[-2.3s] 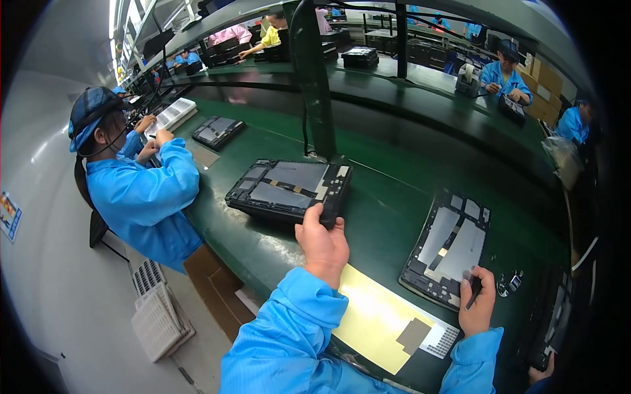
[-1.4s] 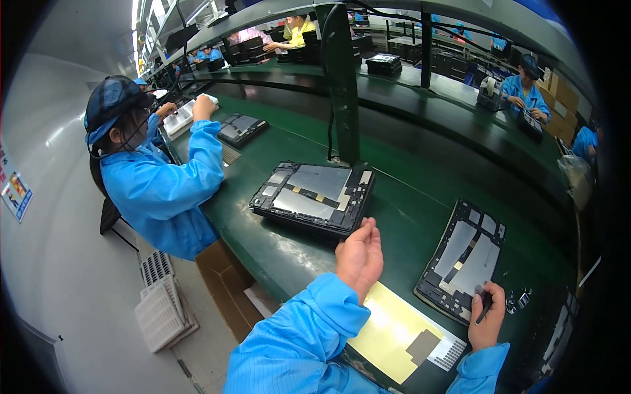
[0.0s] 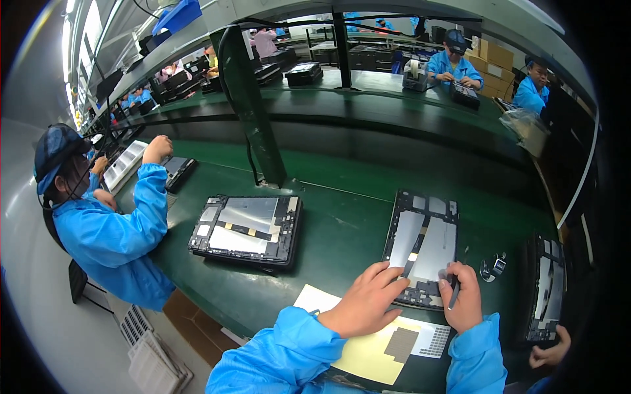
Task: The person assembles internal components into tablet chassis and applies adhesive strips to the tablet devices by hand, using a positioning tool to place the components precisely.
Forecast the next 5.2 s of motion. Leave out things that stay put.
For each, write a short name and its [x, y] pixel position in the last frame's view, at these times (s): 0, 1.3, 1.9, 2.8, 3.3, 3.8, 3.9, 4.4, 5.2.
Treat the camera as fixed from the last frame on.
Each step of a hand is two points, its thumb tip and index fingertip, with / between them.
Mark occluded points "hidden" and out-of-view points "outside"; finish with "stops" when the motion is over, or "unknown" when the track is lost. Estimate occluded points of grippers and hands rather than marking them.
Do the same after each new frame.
black tweezers: [455, 293] [459, 293] [461, 296] [463, 292] [463, 294] [463, 285] [462, 287] [463, 283] [459, 292]

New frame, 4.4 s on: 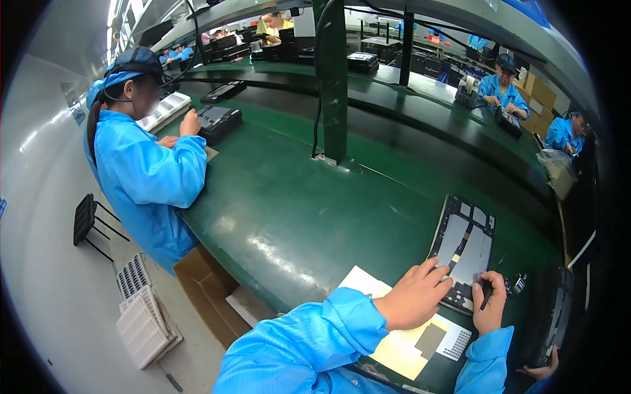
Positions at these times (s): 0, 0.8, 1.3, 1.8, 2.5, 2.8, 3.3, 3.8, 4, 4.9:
black tweezers: [486, 295] [481, 302] [479, 289] [508, 292] [503, 290] [498, 292] [481, 292] [491, 287] stops
right hand: [476, 289]/[482, 279] [471, 296]/[479, 282] [465, 290]/[475, 278] [508, 284]/[501, 266] [514, 284]/[501, 269] [509, 283]/[493, 271] [472, 287]/[469, 277] [486, 278]/[481, 275] [482, 279]/[478, 279] [481, 280]/[477, 280]

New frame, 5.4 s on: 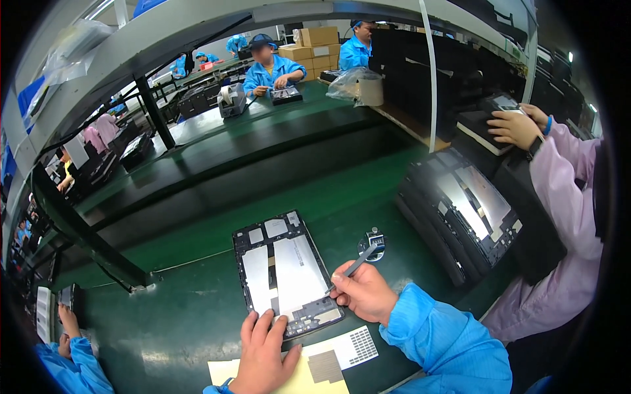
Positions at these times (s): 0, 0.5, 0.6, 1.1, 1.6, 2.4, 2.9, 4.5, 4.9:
black tweezers: [353, 268] [351, 270] [351, 270] [351, 270] [351, 272] [368, 322] [387, 347] [389, 333] [340, 324]
left hand: [295, 348]/[283, 319] [295, 348]/[282, 320] [295, 348]/[282, 320] [294, 347]/[283, 318] [300, 348]/[286, 320] [296, 348]/[287, 321] [334, 380]/[330, 361] [316, 373]/[313, 364] [300, 360]/[297, 344]
right hand: [333, 274]/[331, 278] [330, 277]/[329, 278] [331, 278]/[329, 279] [330, 278]/[330, 278] [332, 280]/[332, 280] [353, 343]/[353, 333] [365, 364]/[369, 357] [361, 349]/[368, 340] [316, 335]/[322, 327]

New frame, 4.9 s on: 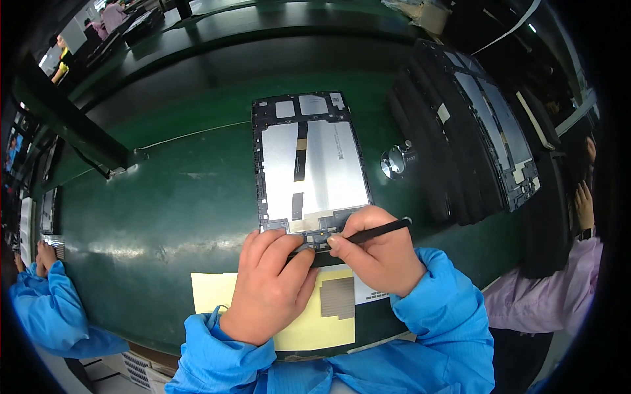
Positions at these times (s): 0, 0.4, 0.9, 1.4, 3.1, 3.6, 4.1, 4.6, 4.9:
black tweezers: [367, 234] [366, 239] [366, 281] [362, 270] [356, 227] [349, 237] [354, 229] [354, 219] [351, 227]
right hand: [335, 243]/[345, 234] [334, 245]/[346, 242] [343, 301]/[350, 289] [334, 288]/[340, 280] [326, 242]/[332, 236] [321, 248]/[328, 244] [324, 246]/[329, 238] [324, 240]/[328, 232] [321, 245]/[328, 237]

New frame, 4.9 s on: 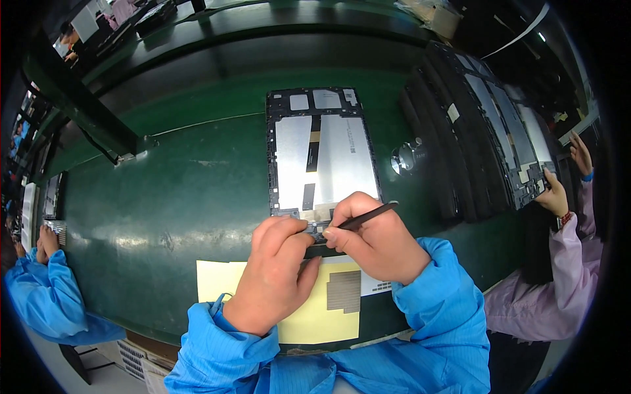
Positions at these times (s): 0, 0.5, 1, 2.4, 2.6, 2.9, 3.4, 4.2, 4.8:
black tweezers: [359, 220] [384, 224] [366, 261] [389, 212] [389, 211] [389, 210] [390, 211] [391, 216] [415, 220]
right hand: [329, 236]/[336, 228] [351, 239]/[356, 233] [340, 278]/[346, 271] [359, 227]/[364, 221] [358, 226]/[364, 220] [357, 225]/[364, 219] [359, 227]/[364, 219] [358, 234]/[365, 226] [380, 208]/[388, 195]

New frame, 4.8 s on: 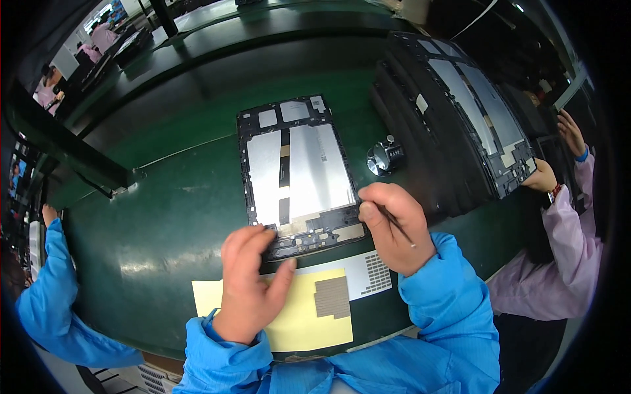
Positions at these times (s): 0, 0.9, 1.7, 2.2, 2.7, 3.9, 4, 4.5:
open tablet chassis: [297, 174] [297, 173] [297, 173] [297, 173] [297, 173] [299, 180] [280, 190] [165, 226]
black tweezers: [392, 222] [367, 225] [369, 220] [364, 211] [363, 212] [363, 209] [359, 210] [348, 211]
right hand: [356, 214]/[362, 200] [338, 241]/[343, 232] [339, 237]/[345, 230] [337, 228]/[344, 221] [337, 230]/[342, 222] [343, 207]/[352, 192] [334, 210]/[345, 195] [324, 202]/[322, 195]

